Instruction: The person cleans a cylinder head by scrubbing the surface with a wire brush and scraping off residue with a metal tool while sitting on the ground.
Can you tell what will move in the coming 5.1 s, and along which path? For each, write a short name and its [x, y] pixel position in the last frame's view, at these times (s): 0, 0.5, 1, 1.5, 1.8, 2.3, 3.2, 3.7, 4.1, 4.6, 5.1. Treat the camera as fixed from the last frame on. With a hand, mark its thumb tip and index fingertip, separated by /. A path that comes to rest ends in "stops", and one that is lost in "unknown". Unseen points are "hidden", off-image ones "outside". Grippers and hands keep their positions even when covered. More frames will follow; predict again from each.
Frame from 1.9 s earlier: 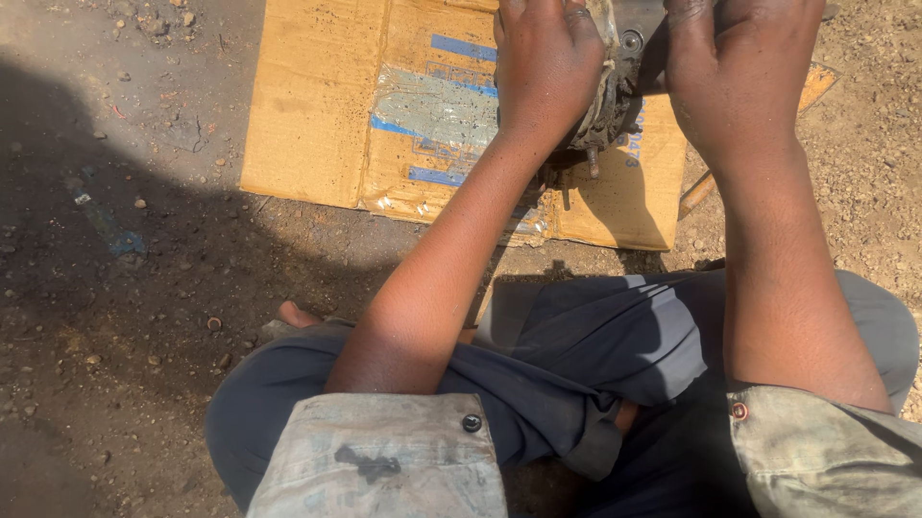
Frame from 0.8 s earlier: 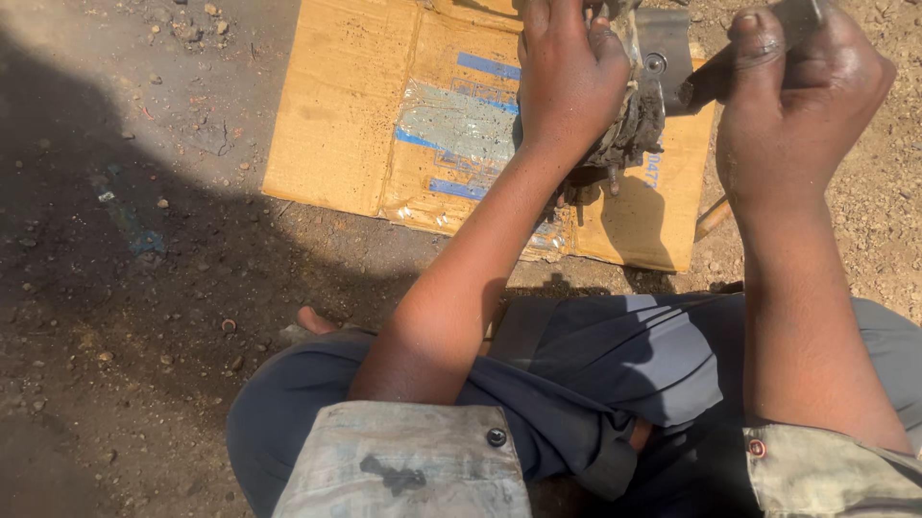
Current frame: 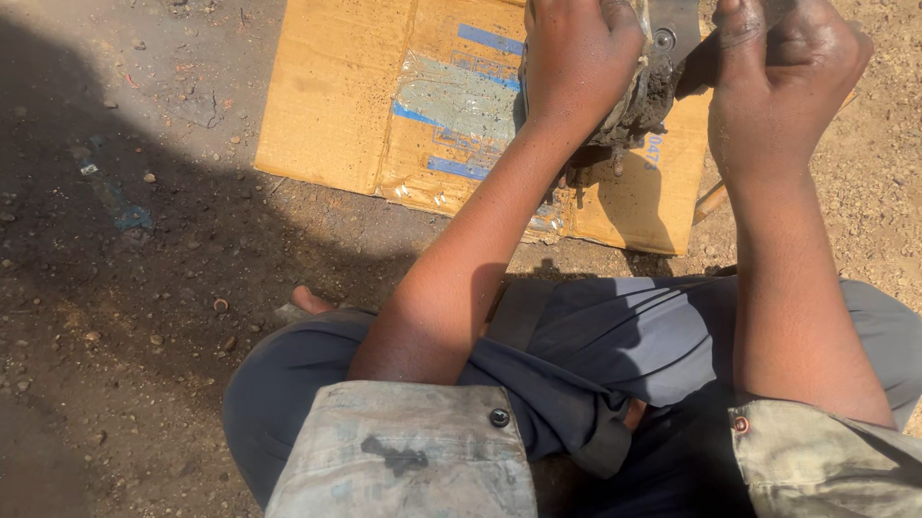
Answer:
greasy metal cylinder head: [637, 69] [643, 69] [624, 78] [614, 79] [617, 77] [619, 80] [617, 89] [615, 92] [618, 88] [615, 89] [622, 86]
flat metal scraper blade: [706, 60] [695, 59] [708, 18] [737, 13] [715, 11] [707, 25] [714, 63] [699, 93] [706, 68] [719, 65] [712, 58]
wooden-handled wire brush: [710, 200] [710, 200] [710, 200] [710, 200] [710, 200] [710, 200] [782, 141] [785, 78] [905, 71] [863, 65] [832, 72]
left hand: [619, 3]/outside [614, 1]/outside [633, 64]/[651, 63] [651, 57]/[665, 54] [661, 81]/[661, 66] [670, 85]/[686, 51] [687, 95]/[690, 66] [675, 108]/[679, 85] [676, 99]/[670, 81] [678, 101]/[671, 85] [680, 82]/[676, 66]
right hand: [741, 4]/[738, 33] outside/[721, 21] [697, 24]/[713, 31] [730, 6]/[717, 26] [695, 21]/[711, 37] [693, 40]/[714, 22] [733, 163]/[819, 150] [792, 152]/[805, 130] [855, 68]/[858, 53] [845, 77]/[852, 66] [873, 82]/[873, 77]

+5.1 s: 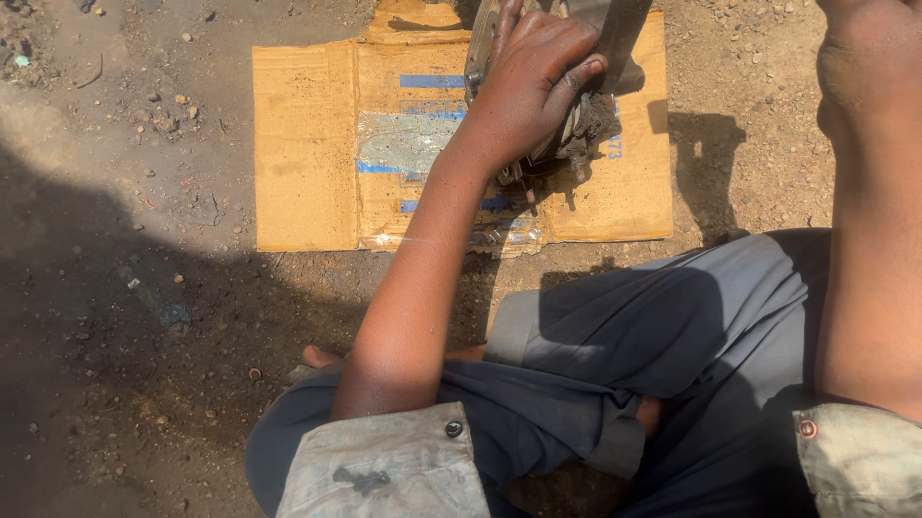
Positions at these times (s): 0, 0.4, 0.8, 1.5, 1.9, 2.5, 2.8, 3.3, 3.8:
greasy metal cylinder head: [547, 83] [549, 81] [547, 85] [559, 92] [558, 93] [555, 90] [551, 93] [547, 88] [533, 97]
flat metal scraper blade: [624, 32] [628, 32] [629, 49] [609, 45] [600, 38] [620, 47] [612, 49] [590, 40] hidden
wooden-handled wire brush: [747, 8] [726, 19] [777, 34] [714, 75] [665, 72] [682, 64] [675, 57] [662, 45] [568, 31]
left hand: [599, 64]/[594, 49] [590, 65]/[597, 54] [597, 78]/[591, 64] [595, 65]/[585, 50] [584, 67]/[570, 69] [550, 77]/[570, 63] [535, 87]/[544, 65] [521, 71]/[546, 23] [524, 51]/[546, 19]
right hand: [799, 2]/outside [746, 25]/[739, 30] [758, 19]/[747, 31] [701, 44]/[703, 40] [621, 62]/[647, 36] [623, 65]/[658, 38] [622, 71]/[653, 43] [605, 41]/[623, 12] [578, 89]/[553, 42]

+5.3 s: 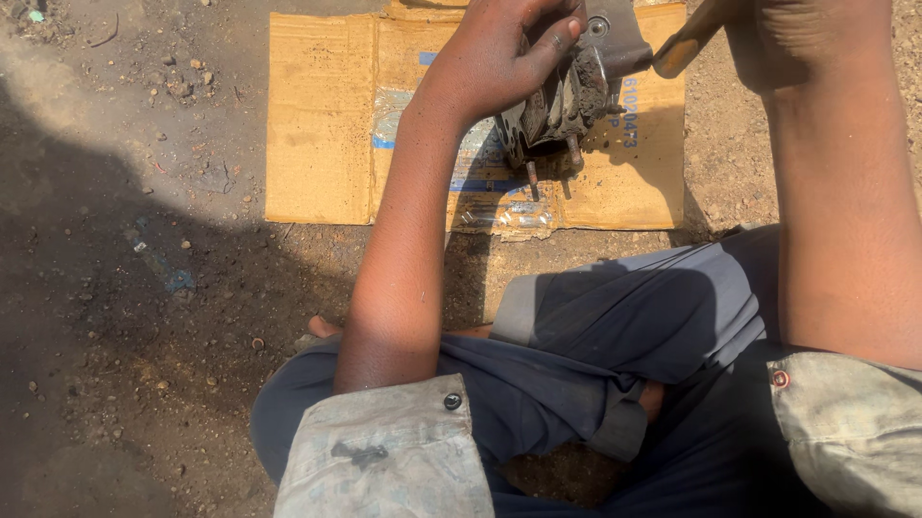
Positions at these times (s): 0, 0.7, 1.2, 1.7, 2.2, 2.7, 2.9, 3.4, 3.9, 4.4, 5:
flat metal scraper blade: hidden hidden [620, 32] [636, 35] [638, 33] [631, 43] [639, 54] [626, 61] [626, 52] [633, 36] [626, 66]
wooden-handled wire brush: [691, 36] [681, 56] [705, 11] [868, 11] [786, 1] outside [827, 33] [783, 27] outside [654, 8] [648, 18]
left hand: [573, 28]/[567, 19] [597, 20]/[589, 1] [597, 24]/outside [610, 33]/outside [607, 38]/[615, 17] [593, 53]/[622, 20] [580, 63]/[615, 35] [588, 66]/[607, 48] [582, 66]/[608, 39] [593, 56]/[614, 25] [585, 71]/[603, 35]
right hand: [677, 0]/outside [620, 29]/[621, 5] [659, 51]/[669, 28] [747, 59]/[759, 25] [747, 43]/[753, 17] [742, 40]/[735, 16] [752, 22]/[744, 7] [740, 21]/[739, 20] [735, 33]/[734, 30] unknown

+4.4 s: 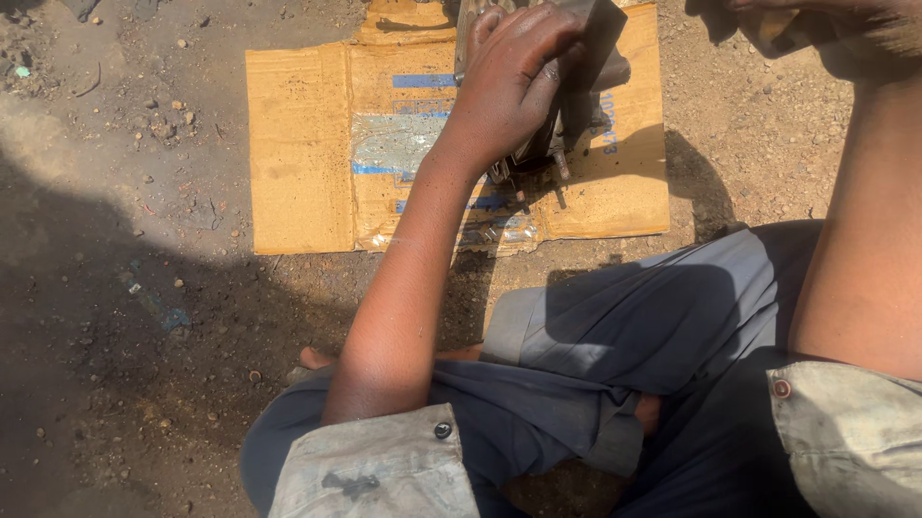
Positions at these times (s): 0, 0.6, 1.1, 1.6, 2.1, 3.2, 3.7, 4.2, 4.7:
greasy metal cylinder head: [542, 86] [539, 87] [543, 88] [537, 90] [540, 91] [550, 90] [557, 79] [511, 80] [505, 97]
flat metal scraper blade: [595, 43] [591, 73] [579, 69] [577, 74] [567, 64] [579, 63] [561, 73] [466, 46] hidden
wooden-handled wire brush: [612, 15] [609, 24] [740, 38] [691, 29] [650, 21] hidden hidden [517, 1] [546, 24]
left hand: [557, 66]/[575, 34] [550, 81]/[565, 45] [531, 75]/[554, 49] [537, 79]/[558, 44] [573, 91]/[566, 57] [595, 76]/[574, 33] [584, 84]/[551, 44] [495, 56]/[487, 44] [487, 59]/[481, 29]

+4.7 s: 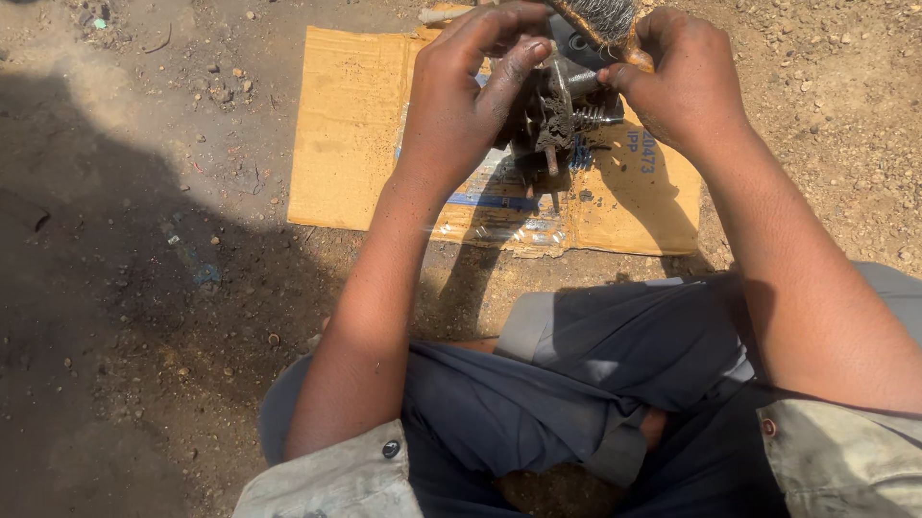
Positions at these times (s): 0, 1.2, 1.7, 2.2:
wooden-handled wire brush: [602, 23] hidden [628, 26] [612, 23]
left hand: [537, 46]/[536, 16] [450, 145]/[440, 138] [514, 6]/[510, 2] [517, 17]/outside
right hand: [609, 80]/[641, 51] [621, 53]/[633, 40] [618, 65]/[636, 24] [615, 73]/[646, 35]

